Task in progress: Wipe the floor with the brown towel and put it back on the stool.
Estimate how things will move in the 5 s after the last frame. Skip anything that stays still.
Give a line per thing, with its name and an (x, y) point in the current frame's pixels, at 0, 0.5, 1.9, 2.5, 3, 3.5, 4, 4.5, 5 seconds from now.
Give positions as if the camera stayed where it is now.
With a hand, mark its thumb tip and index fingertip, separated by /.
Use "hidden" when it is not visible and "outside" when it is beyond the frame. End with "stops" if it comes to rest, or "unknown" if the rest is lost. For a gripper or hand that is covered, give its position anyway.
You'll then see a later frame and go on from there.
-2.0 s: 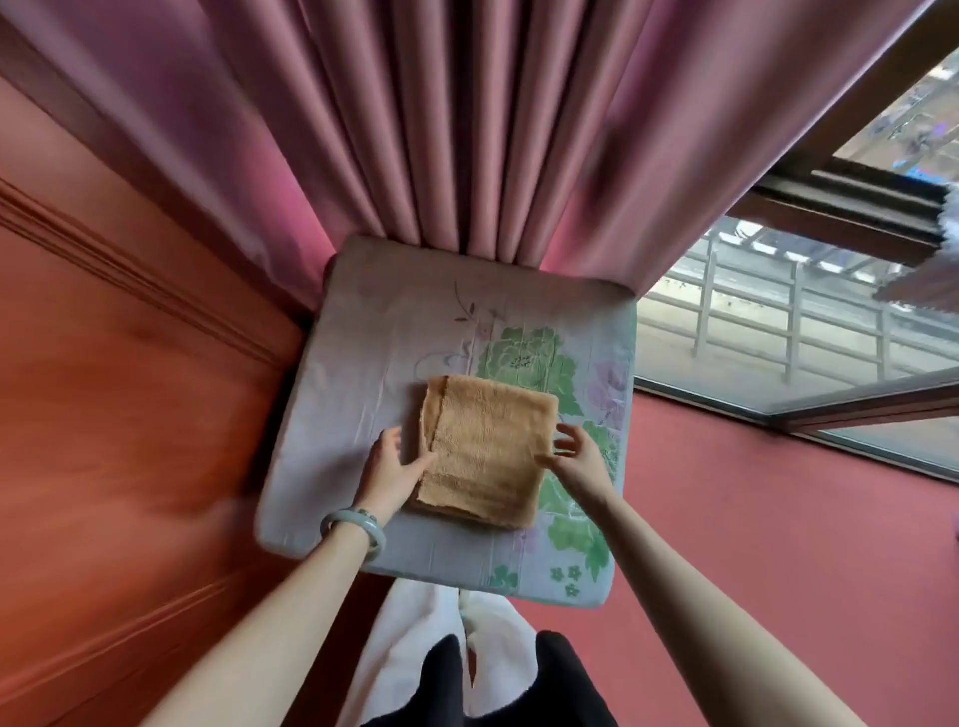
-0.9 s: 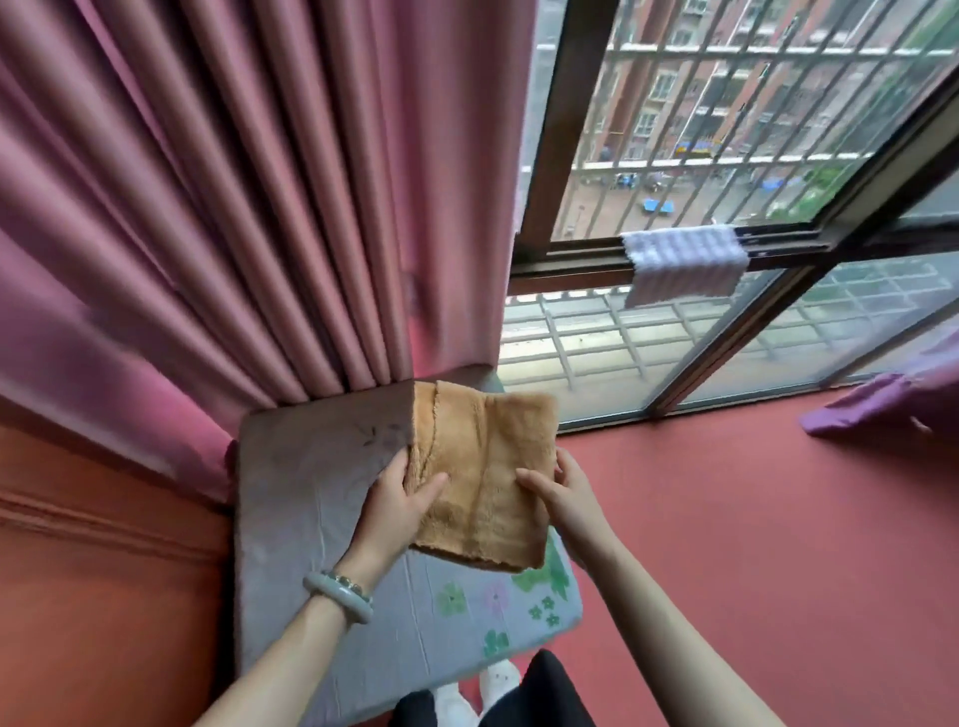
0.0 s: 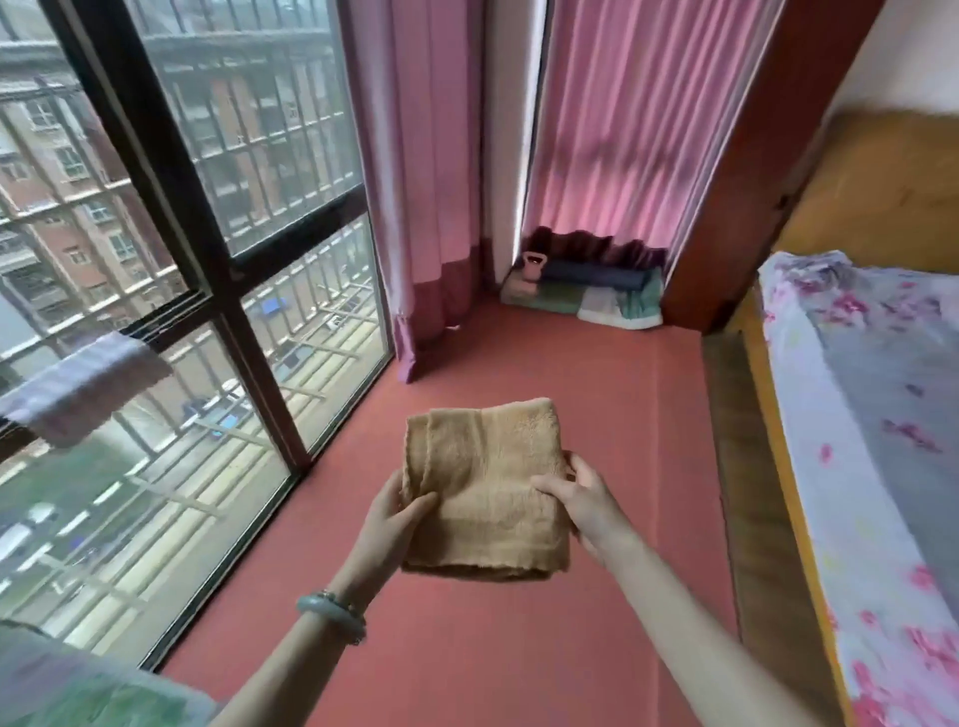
brown towel: (485, 490) (665, 438) (771, 282) (721, 229) (693, 210) (676, 201) (639, 222) (603, 308) (571, 344)
left hand: (440, 501)/(438, 474) (621, 428)/(625, 412) (747, 287)/(742, 280) (709, 231)/(700, 226) (690, 211)/(676, 211) (678, 202)/(667, 201) (650, 217)/(629, 225) (618, 300)/(607, 296) (578, 395)/(560, 398)
right hand: (529, 480)/(535, 459) (710, 441)/(717, 427) (792, 278)/(796, 266) (736, 226)/(731, 221) (699, 207)/(690, 204) (676, 197)/(663, 197) (633, 220)/(626, 226) (600, 308)/(594, 311) (570, 345)/(567, 342)

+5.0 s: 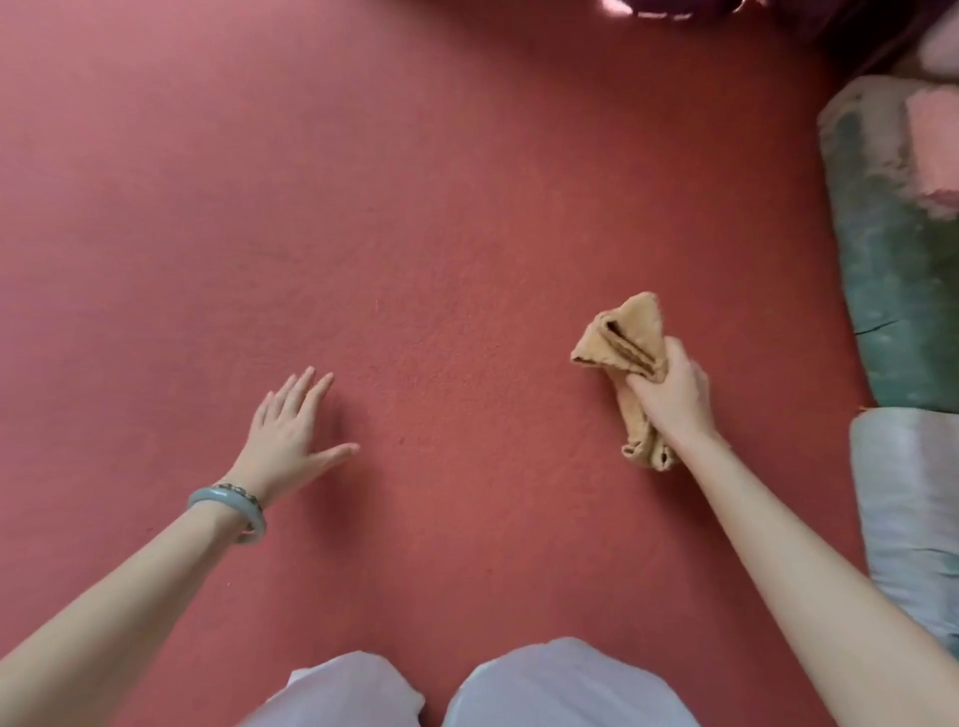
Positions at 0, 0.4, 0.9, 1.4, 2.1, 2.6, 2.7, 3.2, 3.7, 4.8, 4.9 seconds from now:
brown towel: (632, 375) (567, 404) (530, 359) (349, 431) (392, 297) (388, 277) (450, 260) (217, 563) (351, 307) (15, 436) outside
left hand: (356, 445)/(324, 373) (354, 451)/(332, 383) (319, 428)/(312, 384) (240, 434)/(219, 398) (244, 456)/(173, 397) (244, 464)/(175, 398) (244, 462)/(175, 398) (142, 520)/(102, 476) (161, 519)/(84, 492) (43, 548)/outside (47, 550)/outside
right hand: (625, 373)/(641, 360) (560, 401)/(577, 376) (541, 362)/(540, 327) (349, 434)/(332, 390) (383, 289)/(389, 262) (393, 267)/(392, 244) (454, 245)/(461, 225) (242, 588)/(219, 572) (350, 294)/(353, 269) (10, 432)/outside outside

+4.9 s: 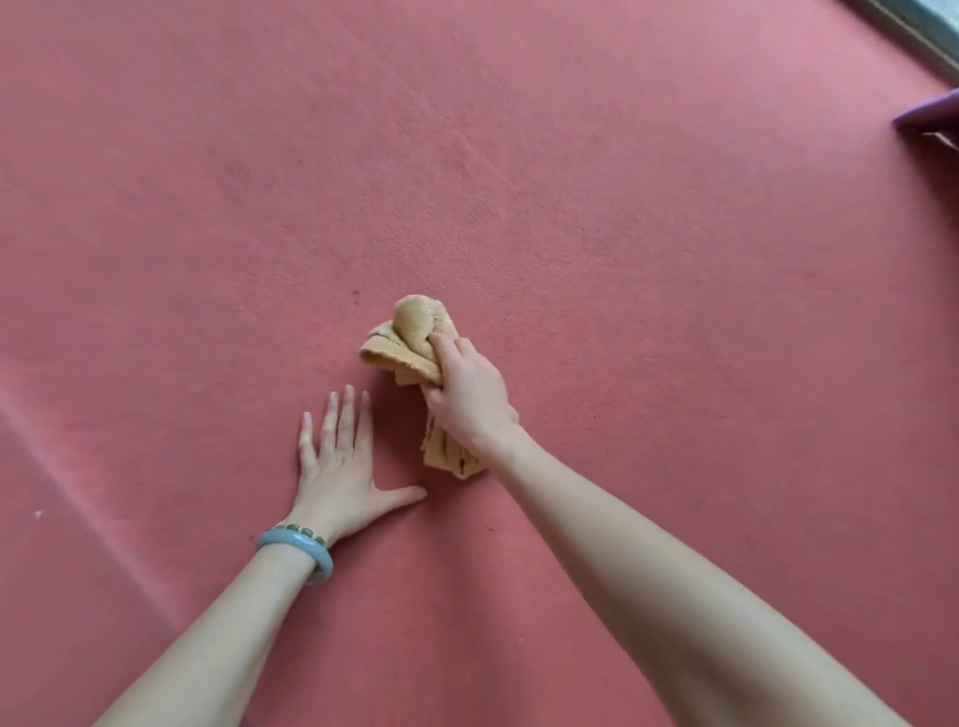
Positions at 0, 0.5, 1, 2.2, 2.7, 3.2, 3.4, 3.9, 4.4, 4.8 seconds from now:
brown towel: (432, 382) (662, 299) (349, 321) (496, 161) (505, 142) (239, 290) (347, 162) (338, 154) (342, 136) (383, 106)
left hand: (426, 489)/(359, 390) (425, 479)/(356, 403) (424, 491)/(356, 421) (436, 409)/(367, 408) (419, 360)/(360, 342) (333, 325)/(264, 329) (324, 305)/(255, 284) (264, 309)/(190, 276) (222, 260)/(160, 203) (216, 266)/(130, 221)
right hand: (429, 381)/(429, 340) (674, 287)/(691, 275) (348, 313)/(346, 289) (494, 146)/(496, 135) (501, 121)/(500, 101) (233, 271)/(213, 257) (347, 148)/(342, 133) (330, 129)/(325, 111) (341, 117)/(345, 110) (377, 81)/(385, 65)

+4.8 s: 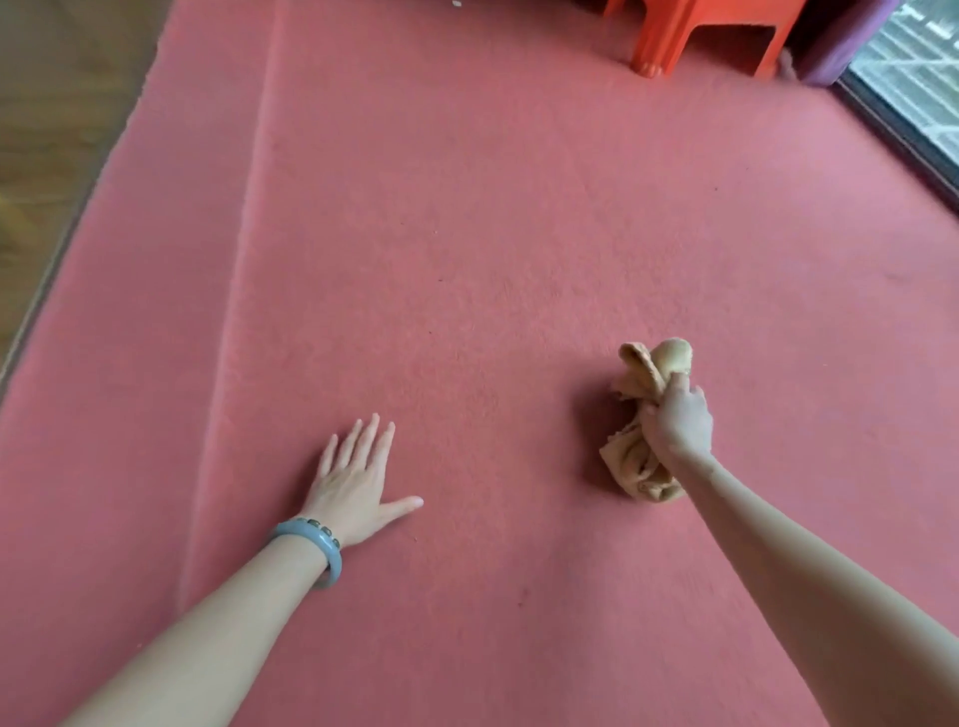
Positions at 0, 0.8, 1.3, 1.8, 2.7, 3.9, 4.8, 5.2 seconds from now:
brown towel: (647, 420) (391, 396) (657, 341) (347, 377) (475, 283) (585, 224) (626, 202) (385, 177)
left hand: (422, 490)/(386, 414) (412, 508)/(374, 448) (409, 502)/(375, 429) (388, 446)/(361, 389) (491, 414)/(442, 343) (489, 301)/(453, 240) (410, 253)/(377, 196) (399, 235)/(365, 197)
right hand: (656, 402)/(670, 387) (394, 389)/(392, 362) (659, 330)/(672, 325) (356, 364)/(336, 341) (480, 274)/(472, 257) (591, 201)/(595, 192) (629, 186)/(643, 183) (390, 165)/(390, 159)

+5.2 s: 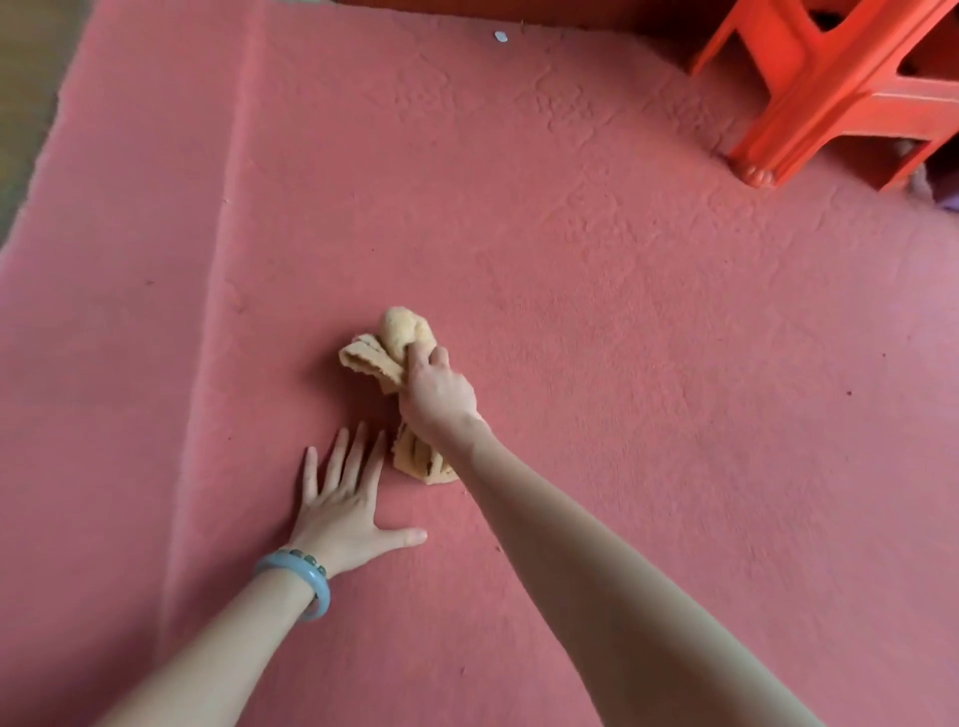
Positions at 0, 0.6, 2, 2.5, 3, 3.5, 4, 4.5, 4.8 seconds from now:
brown towel: (408, 394) (703, 360) (438, 245) (619, 181) (580, 174) (547, 153) (538, 155) (631, 197) (711, 208)
left hand: (430, 528)/(376, 423) (430, 528)/(378, 433) (510, 392)/(438, 322) (504, 342)/(439, 338) (535, 254)/(471, 210) (490, 249)/(434, 194) (491, 242)/(440, 185) (487, 248)/(431, 208) (516, 254)/(470, 208)
right hand: (417, 381)/(415, 358) (707, 346)/(728, 338) (438, 236)/(433, 215) (618, 169)/(624, 156) (586, 149)/(586, 141) (545, 139)/(548, 126) (544, 136)/(541, 122) (627, 179)/(633, 172) (716, 192)/(717, 184)

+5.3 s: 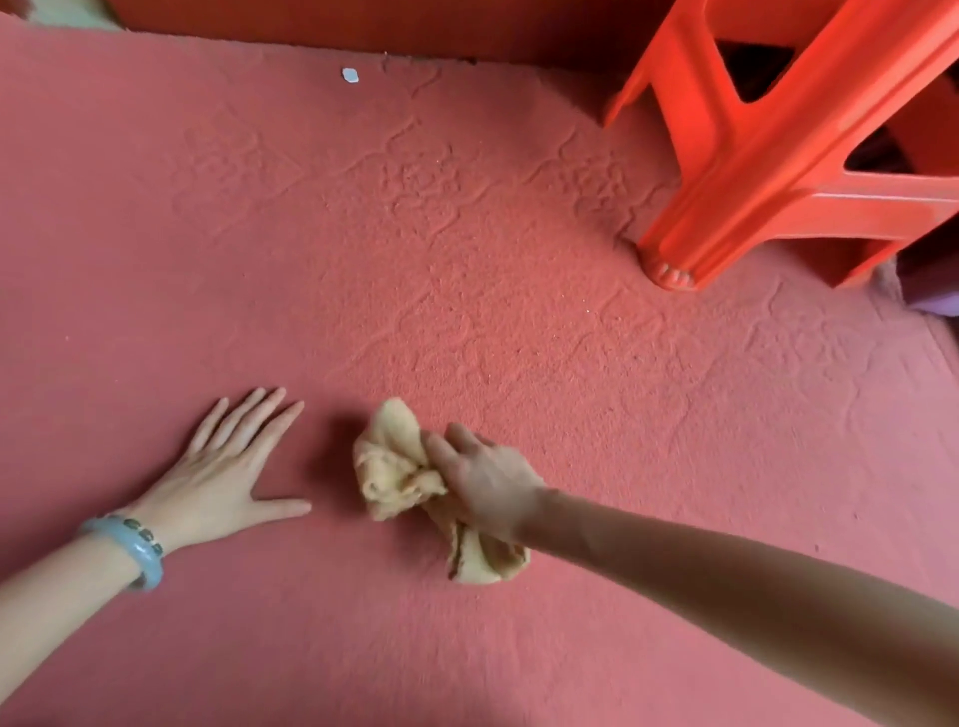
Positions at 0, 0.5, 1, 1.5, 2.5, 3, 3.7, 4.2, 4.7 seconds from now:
brown towel: (430, 490) (629, 447) (615, 474) (552, 520) hidden hidden hidden hidden hidden
left hand: (306, 505)/(299, 408) (400, 480)/(413, 392) (429, 504)/(450, 414) (429, 494)/(436, 409) unknown
right hand: (432, 489)/(423, 434) (633, 443)/(631, 408) (606, 469)/(615, 427) (551, 531)/(541, 471) unknown

